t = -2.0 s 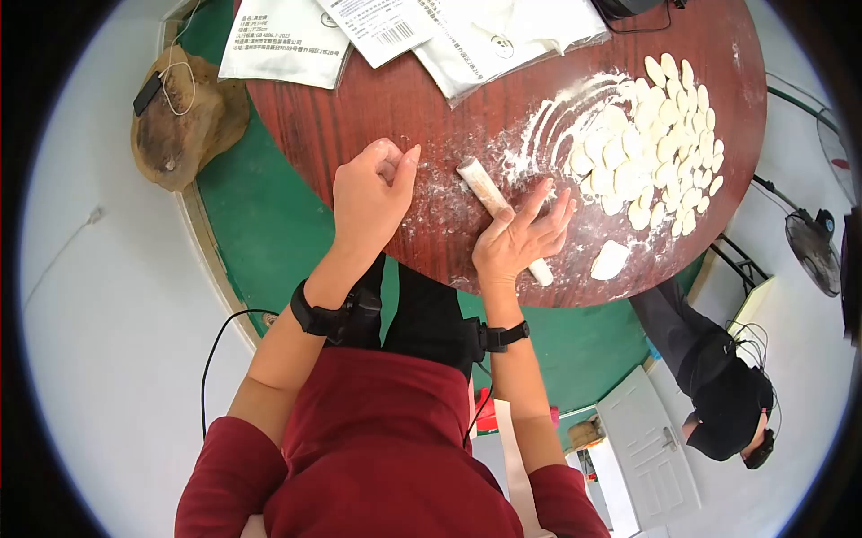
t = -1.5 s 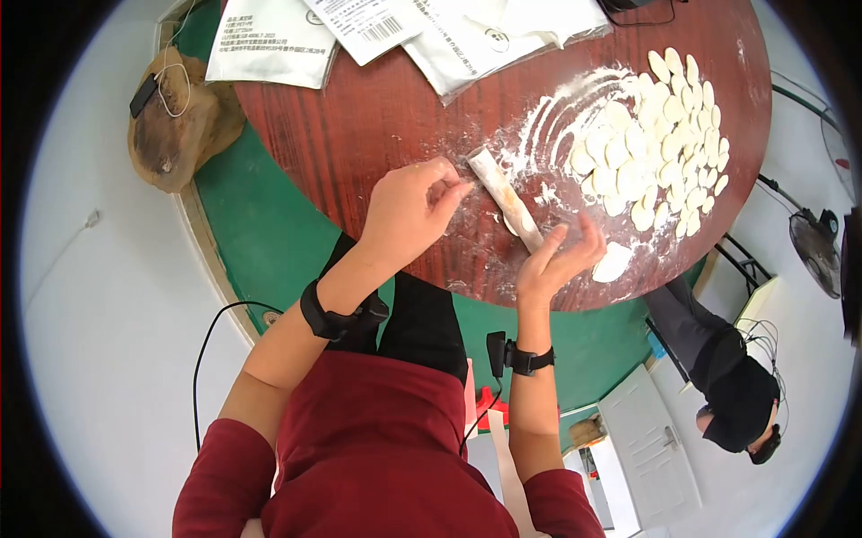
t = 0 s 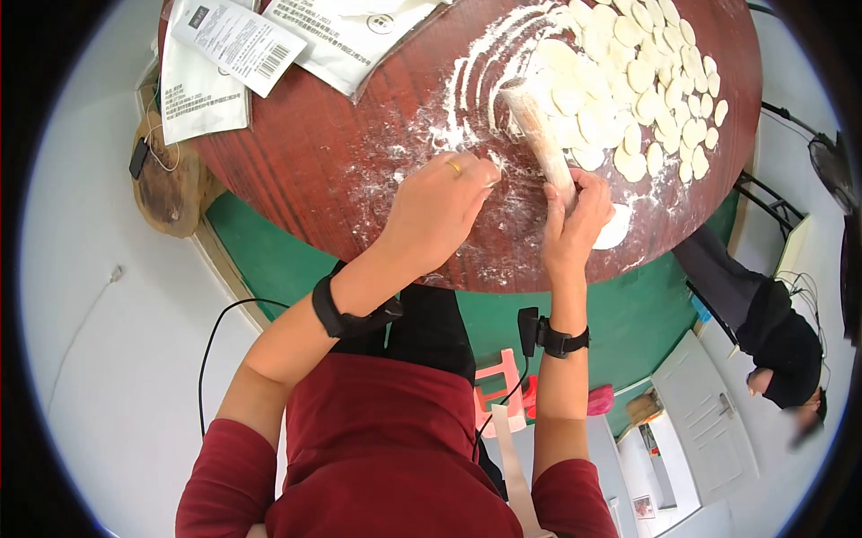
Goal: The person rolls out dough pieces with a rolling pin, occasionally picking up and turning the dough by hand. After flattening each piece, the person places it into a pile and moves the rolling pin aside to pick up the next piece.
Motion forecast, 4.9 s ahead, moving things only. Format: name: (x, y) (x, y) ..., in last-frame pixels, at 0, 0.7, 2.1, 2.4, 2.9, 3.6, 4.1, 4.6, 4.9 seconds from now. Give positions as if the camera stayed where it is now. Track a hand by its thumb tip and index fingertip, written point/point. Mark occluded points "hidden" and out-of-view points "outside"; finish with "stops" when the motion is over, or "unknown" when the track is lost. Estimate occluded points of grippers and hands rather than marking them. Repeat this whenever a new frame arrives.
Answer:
wooden rolling pin: (547, 151) (484, 212) (473, 224) (474, 205) (478, 189) (480, 181) (485, 173) (582, 161) (577, 177)
flat dough piece: (493, 172) (485, 197) (485, 197) (485, 197) (485, 197) (485, 197) (485, 197) (490, 193) (496, 204)
left hand: (487, 194)/(486, 184) (419, 230)/(419, 220) (332, 176)/(337, 160) (320, 182)/(328, 164) (315, 183)/(322, 165) (319, 179)/(326, 161) (368, 184)/(369, 170) (486, 179)/(484, 161) (496, 194)/(489, 184)
right hand: (545, 187)/(569, 173) (488, 227)/(505, 201) (490, 220)/(509, 178) (506, 179)/(530, 135) (509, 150)/(532, 106) (526, 131)/(559, 92) (483, 189)/(505, 166) (577, 189)/(588, 181) (573, 203)/(584, 196)

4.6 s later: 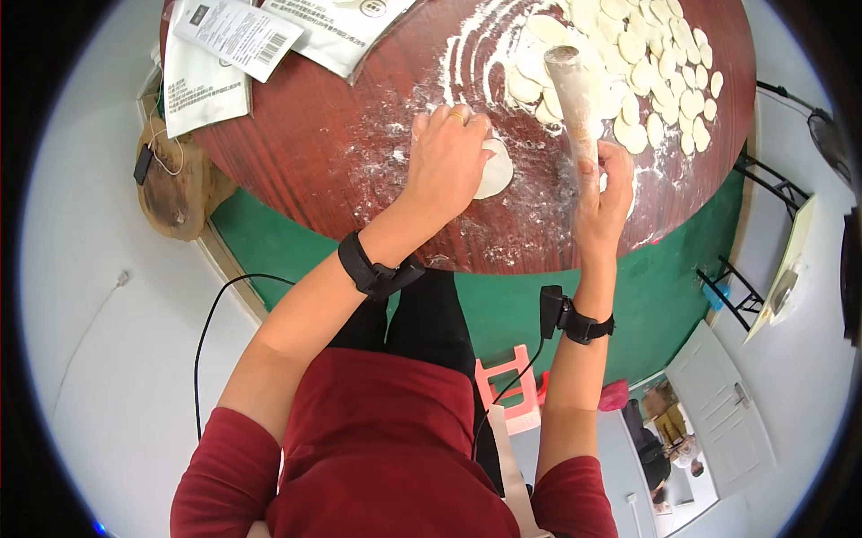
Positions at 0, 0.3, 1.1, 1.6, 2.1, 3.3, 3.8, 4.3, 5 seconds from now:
wooden rolling pin: (580, 126) (580, 144) (455, 184) (450, 161) (445, 167) (433, 172) (434, 174) (446, 222) (467, 249)
flat dough piece: (492, 168) (495, 177) (455, 174) (455, 174) (455, 174) (455, 174) (455, 174) (455, 174) (477, 177)
left hand: (486, 152)/(483, 134) (497, 166)/(489, 155) (335, 161)/(320, 153) (302, 147)/(291, 141) (294, 142)/(284, 138) (288, 147)/(276, 143) (293, 143)/(281, 138) (413, 163)/(414, 140) (471, 167)/(463, 156)
right hand: (577, 154)/(589, 147) (576, 169)/(586, 163) (455, 201)/(479, 178) (497, 103)/(534, 64) (495, 119)/(527, 80) (469, 127)/(497, 80) (463, 137)/(492, 90) (433, 237)/(457, 199) (480, 260)/(475, 234)

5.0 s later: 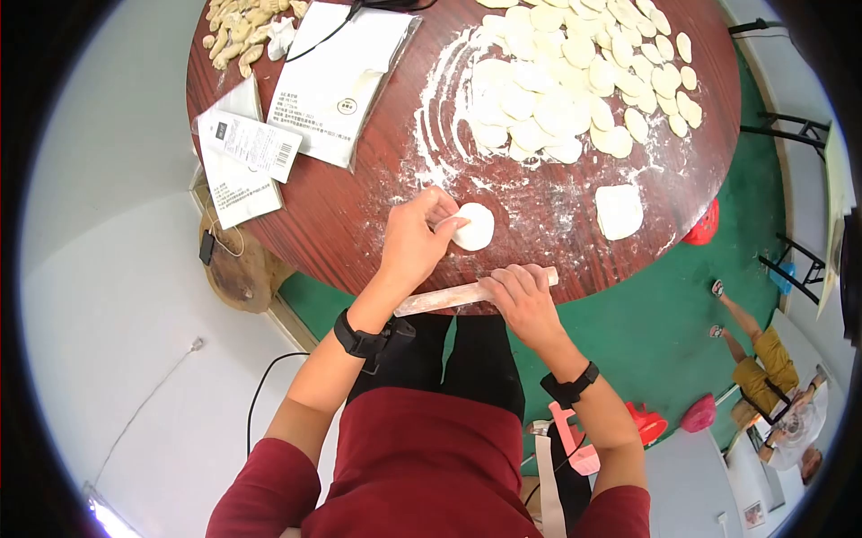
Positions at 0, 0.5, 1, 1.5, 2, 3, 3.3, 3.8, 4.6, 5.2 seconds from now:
wooden rolling pin: (475, 292) (482, 277) (482, 274) (482, 273) (481, 256) (484, 250) (484, 250) (483, 252) (486, 249) (503, 225)
flat dough piece: (471, 226) (449, 172) (429, 152) (456, 190) (457, 178) (490, 202) (496, 218) (529, 195) (628, 217) (627, 214)
left hand: (459, 219)/(450, 211) (434, 168)/(416, 159) (426, 154)/(402, 115) (421, 170)/(419, 145) (443, 166)/(427, 153) (490, 206)/(480, 165) (490, 218)/(474, 180) (480, 265)/(479, 238) (482, 261)/(481, 237) (515, 238)/(522, 215)
right hand: (496, 300)/(485, 277) (498, 284)/(490, 263) (496, 283)/(488, 262) (499, 282)/(488, 261) (489, 266)/(490, 239) (491, 240)/(523, 181) (510, 234)/(507, 194) (534, 206)/(537, 192) (657, 211)/(648, 227) (528, 253)/(531, 208)

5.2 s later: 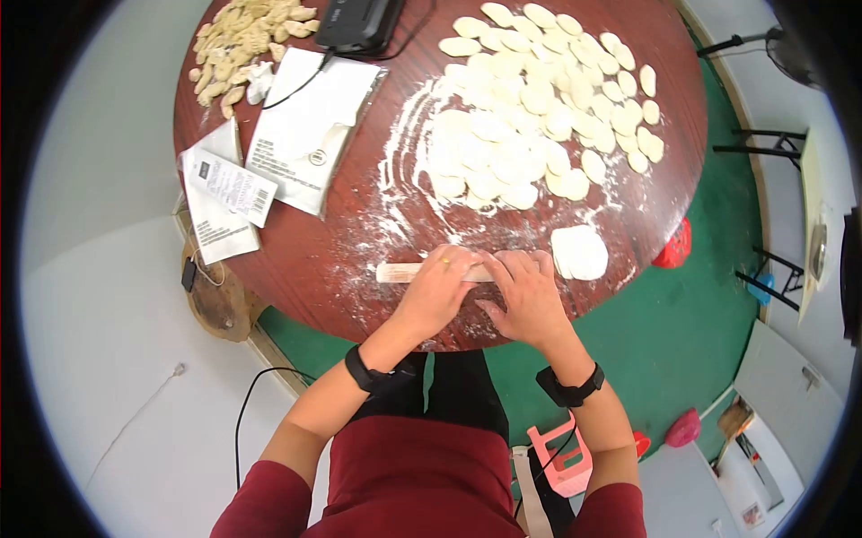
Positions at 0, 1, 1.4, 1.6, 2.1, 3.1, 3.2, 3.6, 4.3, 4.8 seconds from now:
wooden rolling pin: (458, 273) (485, 264) (480, 265) (474, 265) (468, 262) (426, 258) (425, 263) (417, 258) (415, 256) (415, 239)
flat dough piece: hidden (463, 168) (400, 202) (395, 202) (399, 211) (439, 250) stops
left hand: (471, 282)/(477, 262) (476, 168)/(466, 149) (400, 199)/(393, 195) (389, 198)/(376, 199) (391, 227)/(386, 219) (374, 270)/(378, 272) (361, 273)/(356, 266) (359, 260)/(345, 250) (320, 261)/(320, 254) (307, 259)/(307, 252)
right hand: (483, 297)/(485, 256) (502, 268)/(491, 250) (503, 268)/(489, 252) (502, 267)/(491, 250) (499, 268)/(488, 247) (457, 270)/(448, 245) (454, 276)/(442, 248) (450, 235)/(462, 202) (441, 216)/(453, 175) (436, 187)/(452, 146)

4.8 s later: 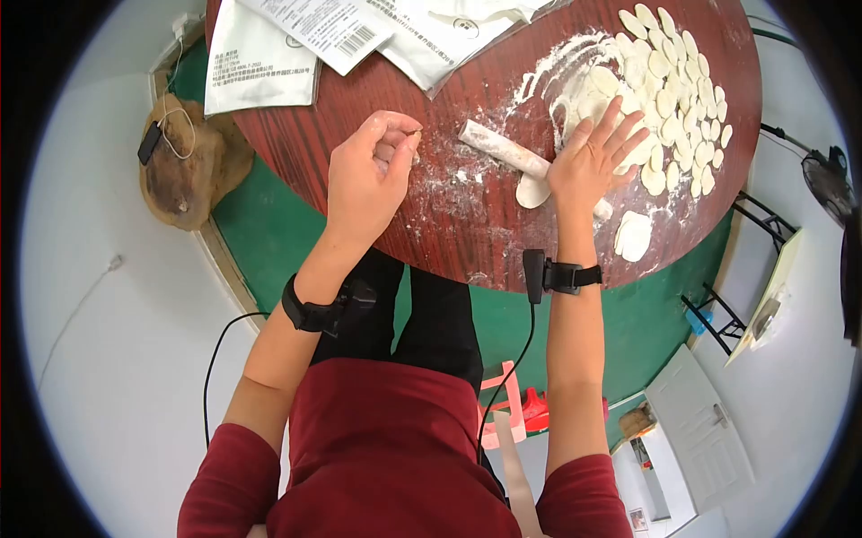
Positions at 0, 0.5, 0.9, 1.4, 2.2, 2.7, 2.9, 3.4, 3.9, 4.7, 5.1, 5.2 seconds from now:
wooden rolling pin: (537, 168) (527, 186) (525, 186) (517, 205) (505, 239) (506, 266) (520, 249) (526, 203) (522, 178) (522, 173) (507, 187) (509, 186)
flat dough piece: (532, 190) (532, 190) (532, 190) (532, 190) (521, 204) (542, 196) (517, 183) stops
left hand: (410, 139)/(412, 129) (415, 137)/(418, 125) (416, 133)/(419, 121) (426, 140)/(428, 126) (538, 181)/(538, 169) (526, 210)/(534, 212) (493, 178)/(505, 179) (418, 166)/(431, 155) (365, 147)/(371, 124) (358, 129)/(361, 102) (365, 126)/(365, 98) (366, 129)/(368, 99)
right hand: (580, 130)/(614, 105) (562, 153)/(596, 125) (559, 156)/(594, 128) (545, 182)/(577, 150) (508, 246)/(519, 226) (513, 276)/(517, 255) (525, 262)/(530, 240) (529, 212)/(549, 174) (550, 139)/(569, 99) (561, 134)/(587, 98) (543, 155)/(573, 121) (539, 158)/(571, 126)

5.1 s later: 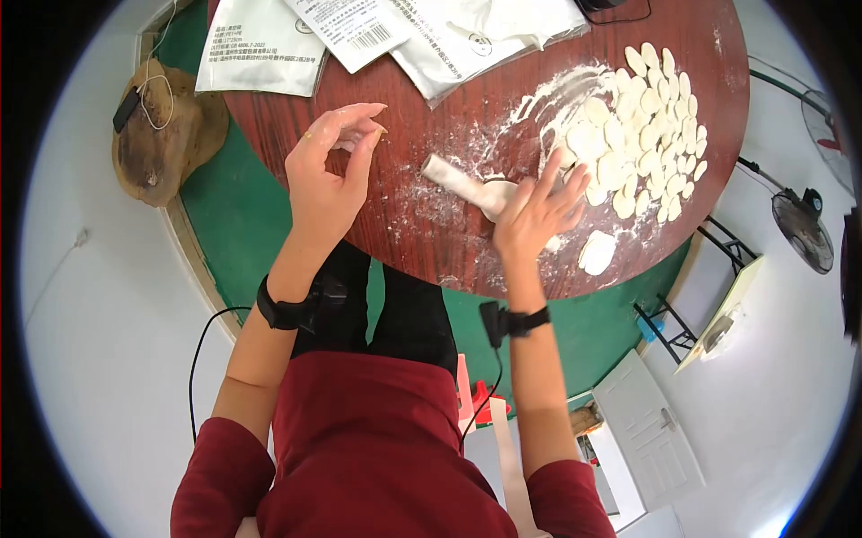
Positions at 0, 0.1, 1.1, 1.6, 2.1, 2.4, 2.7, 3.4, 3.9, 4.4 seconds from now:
wooden rolling pin: (490, 200) (492, 200) (481, 202) (507, 175) (476, 207) (474, 205) (483, 189) (466, 198) (450, 246) (459, 252)
left hand: (371, 132)/(377, 105) (372, 136)/(380, 107) (375, 136)/(381, 111) (383, 137)/(392, 109) (385, 134)/(392, 106) (380, 136)/(386, 108) (376, 140)/(382, 112) (407, 151)/(418, 128) (513, 189)/(531, 170) (528, 201)/(536, 190)
right hand: (528, 175)/(562, 148) (523, 177)/(559, 151) (511, 185)/(540, 154) (563, 136)/(596, 110) (494, 191)/(524, 156) (494, 195)/(522, 157) (518, 165)/(553, 134) (482, 191)/(515, 155) (455, 260)/(458, 231) (467, 266)/(470, 239)

